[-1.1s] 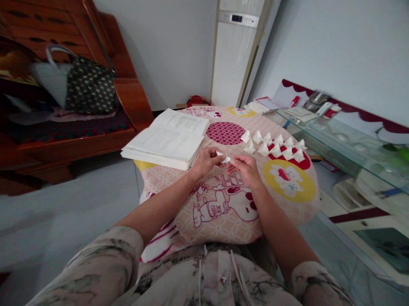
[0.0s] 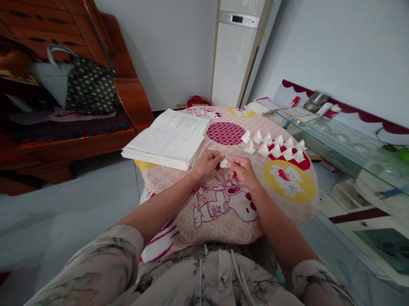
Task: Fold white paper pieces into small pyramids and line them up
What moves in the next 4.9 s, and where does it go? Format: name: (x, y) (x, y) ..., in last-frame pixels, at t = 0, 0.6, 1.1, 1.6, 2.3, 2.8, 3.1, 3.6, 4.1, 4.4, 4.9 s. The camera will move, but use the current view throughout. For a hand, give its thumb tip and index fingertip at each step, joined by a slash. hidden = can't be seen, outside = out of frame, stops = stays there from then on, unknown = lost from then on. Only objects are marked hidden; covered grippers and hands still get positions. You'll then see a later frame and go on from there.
left hand: (228, 155)/(220, 165) (231, 158)/(224, 165) (231, 159)/(222, 167) (226, 157)/(219, 166) (226, 149)/(226, 159) (228, 154)/(226, 159) (229, 154)/(224, 161) (229, 153)/(224, 160) (220, 162)/(222, 161) (219, 162)/(222, 161) (223, 165)/(224, 166)
right hand: (226, 164)/(229, 171) (228, 161)/(230, 168) (230, 160)/(234, 168) (226, 164)/(229, 172) (231, 161)/(233, 169) (232, 159)/(233, 169) (233, 155)/(234, 168) (234, 154)/(234, 167) (231, 163)/(230, 162) (226, 168)/(225, 166) (226, 165)/(225, 165)

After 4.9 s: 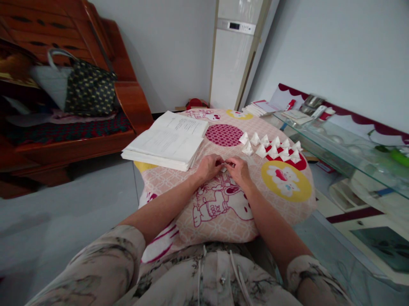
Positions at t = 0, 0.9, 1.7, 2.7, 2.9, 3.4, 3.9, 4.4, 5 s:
left hand: (222, 166)/(223, 166) (218, 165)/(220, 166) (215, 165)/(215, 164) (218, 163)/(216, 165) (217, 164)/(217, 164) (220, 161)/(217, 165) (217, 163)/(219, 163) stops

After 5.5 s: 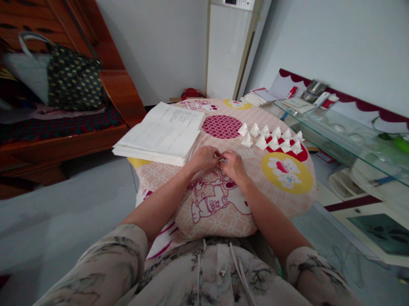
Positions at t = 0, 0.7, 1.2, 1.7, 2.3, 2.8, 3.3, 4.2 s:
left hand: (216, 159)/(219, 156) (213, 157)/(217, 153) (207, 153)/(215, 152) (217, 159)/(219, 160) (217, 160)/(219, 160) (218, 160)/(219, 161) (217, 160)/(218, 161) (210, 157)/(219, 158)
right hand: (220, 162)/(217, 161) (221, 161)/(219, 162) (223, 161)/(219, 162) (223, 162)/(220, 160) (231, 163)/(224, 159) (228, 159)/(225, 161) (234, 160)/(232, 160) (230, 157)/(225, 155)

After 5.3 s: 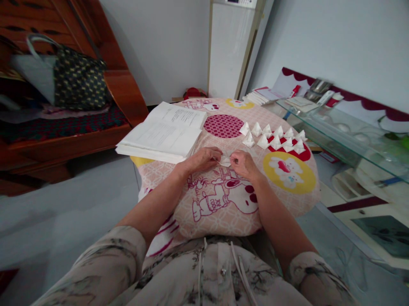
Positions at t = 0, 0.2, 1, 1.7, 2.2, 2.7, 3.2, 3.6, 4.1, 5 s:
folded white paper piece: (225, 160) (225, 160) (226, 162) (226, 159) (226, 161) (227, 160) (227, 158) (235, 150) (307, 160) (309, 159)
left hand: (218, 163)/(218, 166) (218, 163)/(219, 164) (216, 163)/(219, 166) (215, 162)/(224, 151) (218, 165)/(225, 153) (217, 162)/(221, 163) (215, 160)/(218, 161) (215, 157)/(223, 144) (215, 159)/(223, 151) (215, 159)/(222, 155)
right hand: (233, 162)/(230, 165) (235, 163)/(230, 165) (236, 163)/(230, 163) (234, 162)/(227, 152) (233, 164)/(225, 156) (237, 162)/(231, 162) (239, 161)/(234, 160) (247, 156)/(241, 156) (316, 168)/(307, 166) (295, 159)/(291, 158)

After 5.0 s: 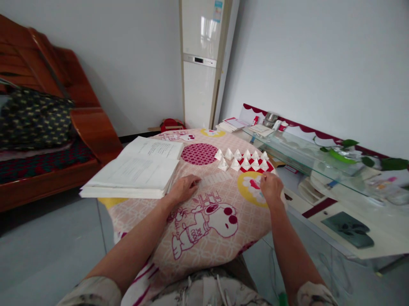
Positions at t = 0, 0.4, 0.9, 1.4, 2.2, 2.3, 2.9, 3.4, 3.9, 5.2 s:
flat white paper sheet: hidden hidden (161, 163) (161, 163) (164, 166) (164, 167) (163, 168) (162, 168) (162, 170) (186, 181)
left hand: (194, 187)/(201, 182) (190, 179)/(192, 181) (172, 177)/(165, 172) (170, 176)/(164, 173) (163, 176)/(164, 178) (162, 180)/(166, 179) (164, 190)/(163, 180) (162, 187)/(162, 178) (162, 187)/(162, 181) (193, 206)/(196, 194)
right hand: (262, 177)/(260, 176) (214, 184)/(212, 187) (214, 185)/(212, 188) (215, 185)/(213, 188) (215, 185)/(212, 188) (215, 185)/(212, 188) (214, 185)/(212, 188) (215, 185)/(212, 188) (215, 185)/(213, 188) (218, 187)/(213, 188)

